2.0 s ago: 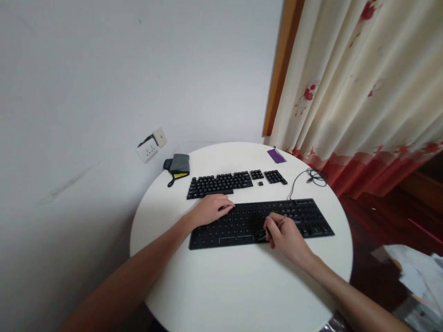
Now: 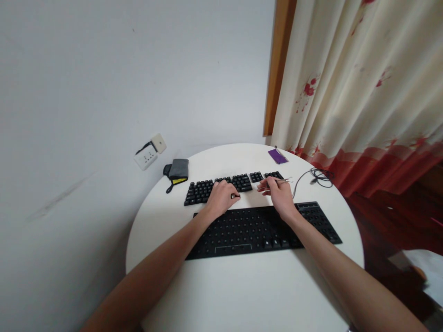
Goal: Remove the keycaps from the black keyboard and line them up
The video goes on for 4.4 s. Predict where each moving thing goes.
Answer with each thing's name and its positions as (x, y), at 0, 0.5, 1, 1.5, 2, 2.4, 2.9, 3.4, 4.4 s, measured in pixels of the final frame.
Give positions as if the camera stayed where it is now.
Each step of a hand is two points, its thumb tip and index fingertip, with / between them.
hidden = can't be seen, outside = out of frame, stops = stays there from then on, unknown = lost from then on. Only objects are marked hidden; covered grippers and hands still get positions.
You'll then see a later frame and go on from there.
wire keycap puller: (277, 183) (276, 183) (277, 183) (281, 180) (287, 232) (271, 235) (290, 223) (260, 190) (283, 187)
black keycap: (267, 243) (267, 243) (267, 243) (267, 243) (267, 243) (269, 240) (270, 236) (248, 198) (243, 191)
left hand: (239, 198)/(239, 197) (238, 197)/(237, 197) (237, 197)/(238, 195) (236, 193)/(238, 188) (256, 211)/(258, 214) (259, 216)/(262, 219) (259, 214)/(264, 216) (248, 201)/(250, 196) (247, 194)/(247, 192)
right hand: (268, 177)/(261, 184) (267, 177)/(261, 185) (267, 177)/(261, 185) (273, 174)/(265, 182) (276, 225)/(281, 236) (268, 232)/(268, 239) (278, 215)/(282, 226) (255, 187)/(249, 195) (275, 179)/(269, 187)

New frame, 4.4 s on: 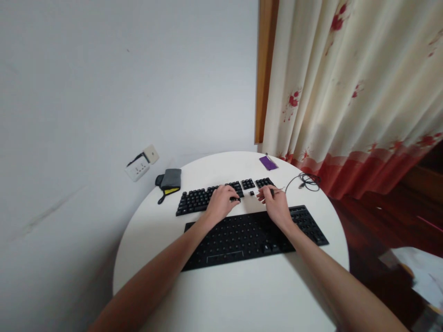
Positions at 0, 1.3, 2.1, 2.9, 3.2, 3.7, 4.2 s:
wire keycap puller: (271, 193) (270, 192) (292, 223) (274, 234) (288, 228) (257, 191) (261, 195)
black keycap: (266, 247) (266, 247) (266, 247) (268, 242) (268, 240) (240, 197) (246, 200)
left hand: (239, 201)/(239, 198) (234, 203)/(236, 197) (234, 202)/(236, 193) (256, 226)/(261, 221) (257, 221)/(262, 219) (243, 200)/(243, 195) (248, 202)/(248, 200)
right hand: (264, 185)/(259, 193) (261, 187)/(257, 194) (281, 215)/(280, 227) (268, 230)/(269, 243) (277, 219)/(278, 232) (246, 188)/(242, 195) (253, 191)/(248, 199)

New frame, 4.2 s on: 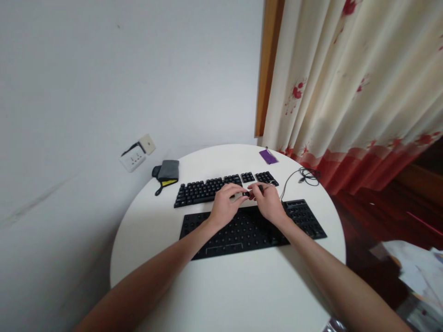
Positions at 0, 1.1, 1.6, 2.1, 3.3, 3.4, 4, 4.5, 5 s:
wire keycap puller: (261, 189) (276, 181) (295, 209) (299, 225) (300, 217) (289, 199) (263, 189) (273, 186) (277, 184)
black keycap: (246, 194) (235, 193) (236, 195) hidden hidden hidden hidden hidden hidden
black keycap: (274, 240) (274, 240) (274, 240) (274, 240) (275, 224) (266, 207) (247, 193) (238, 186) (242, 192)
left hand: (248, 196)/(248, 193) (239, 195)/(239, 191) (242, 196)/(245, 192) (244, 197)/(247, 197) (245, 196)/(249, 195) (246, 196)/(252, 191) (248, 198)/(250, 192) (246, 188)/(246, 185) (246, 195)/(246, 194)
right hand: (253, 185)/(248, 193) (268, 175)/(261, 182) (284, 204)/(284, 213) (286, 220)/(287, 229) (284, 208)/(284, 219) (276, 193)/(274, 201) (253, 184)/(248, 189) (266, 180)/(259, 185) (270, 177)/(263, 182)

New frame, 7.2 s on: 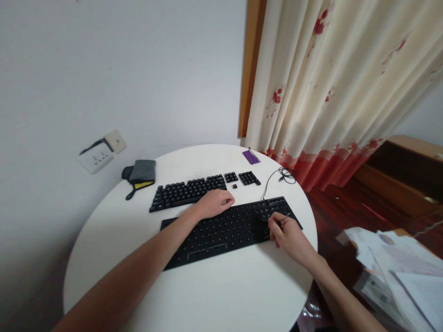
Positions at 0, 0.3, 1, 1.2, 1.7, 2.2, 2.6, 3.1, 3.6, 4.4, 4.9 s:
wire keycap puller: (278, 223) (277, 220) (262, 180) (250, 184) (250, 191) (252, 190) (254, 187) (266, 180) (266, 181) (288, 180) (298, 206)
black keycap: (261, 236) (262, 234) (246, 188) (233, 189) (237, 193) (239, 194) (236, 189) (231, 189) stops
left hand: (232, 202)/(234, 206) (233, 202)/(234, 205) (231, 190)/(236, 184) (235, 194)/(236, 187) (236, 197)/(240, 193) (238, 197)/(241, 195) (237, 192)/(238, 189) (235, 192)/(234, 191) (233, 193)/(235, 184) (221, 172)/(224, 169) (226, 199)/(234, 179)
right hand: (268, 219)/(270, 231) (267, 217)/(270, 227) (252, 175)/(251, 184) (241, 177)/(239, 186) (242, 185)/(236, 189) (244, 183)/(240, 192) (248, 181)/(244, 189) (262, 173)/(255, 180) (261, 174)/(254, 181) (282, 171)/(270, 179) (306, 195)/(285, 202)

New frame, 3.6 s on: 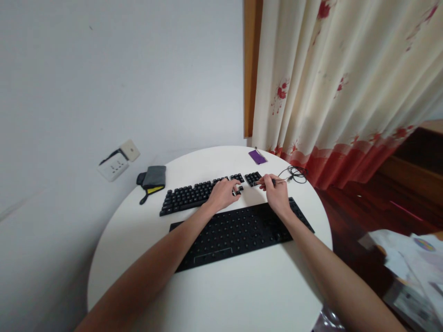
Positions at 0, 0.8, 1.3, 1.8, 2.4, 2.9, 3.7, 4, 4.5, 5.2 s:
wire keycap puller: (272, 182) (295, 181) (307, 209) (306, 211) (312, 224) (292, 224) (296, 215) (262, 179) (259, 185) (276, 179)
black keycap: hidden (279, 237) (279, 237) (279, 237) (279, 237) (279, 237) (276, 222) (246, 185) (242, 189) (242, 190)
left hand: (239, 195)/(241, 185) (226, 174)/(228, 171) (233, 201)/(240, 181) (231, 198)/(237, 182) (233, 197)/(237, 181) (235, 191)/(239, 178) (236, 187)/(240, 182) (243, 193)/(244, 182) (244, 193)/(246, 188) (247, 193)/(246, 192)
right hand: (266, 174)/(259, 182) (288, 172)/(275, 179) (316, 197)/(293, 203) (315, 198)/(293, 206) (305, 211)/(297, 224) (280, 217)/(283, 232) (287, 201)/(287, 216) (252, 175)/(251, 183) (249, 181)/(244, 186) (271, 172)/(263, 177)

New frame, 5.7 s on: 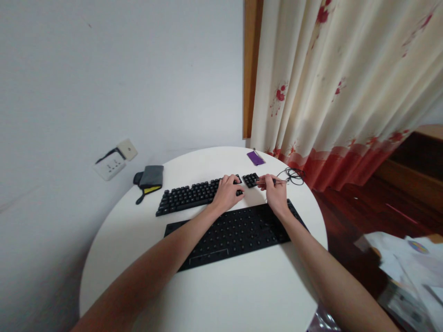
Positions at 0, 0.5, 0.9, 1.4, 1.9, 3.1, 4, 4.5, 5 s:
wire keycap puller: (272, 182) (273, 181) (273, 181) (273, 181) (273, 181) (286, 227) (257, 176) (258, 185) (270, 179)
left hand: (244, 195)/(244, 193) (237, 198)/(234, 193) (239, 197)/(236, 195) (242, 195)/(235, 194) (238, 197)/(235, 195) (238, 188)/(238, 191) (244, 188)/(246, 181) (248, 195)/(248, 191) (244, 188)/(244, 184)
right hand: (267, 173)/(260, 179) (267, 174)/(260, 179) (266, 174)/(259, 180) (266, 174)/(259, 179) (267, 174)/(260, 179) (277, 223)/(281, 235) (248, 172)/(246, 182) (249, 180)/(246, 188) (263, 172)/(258, 179)

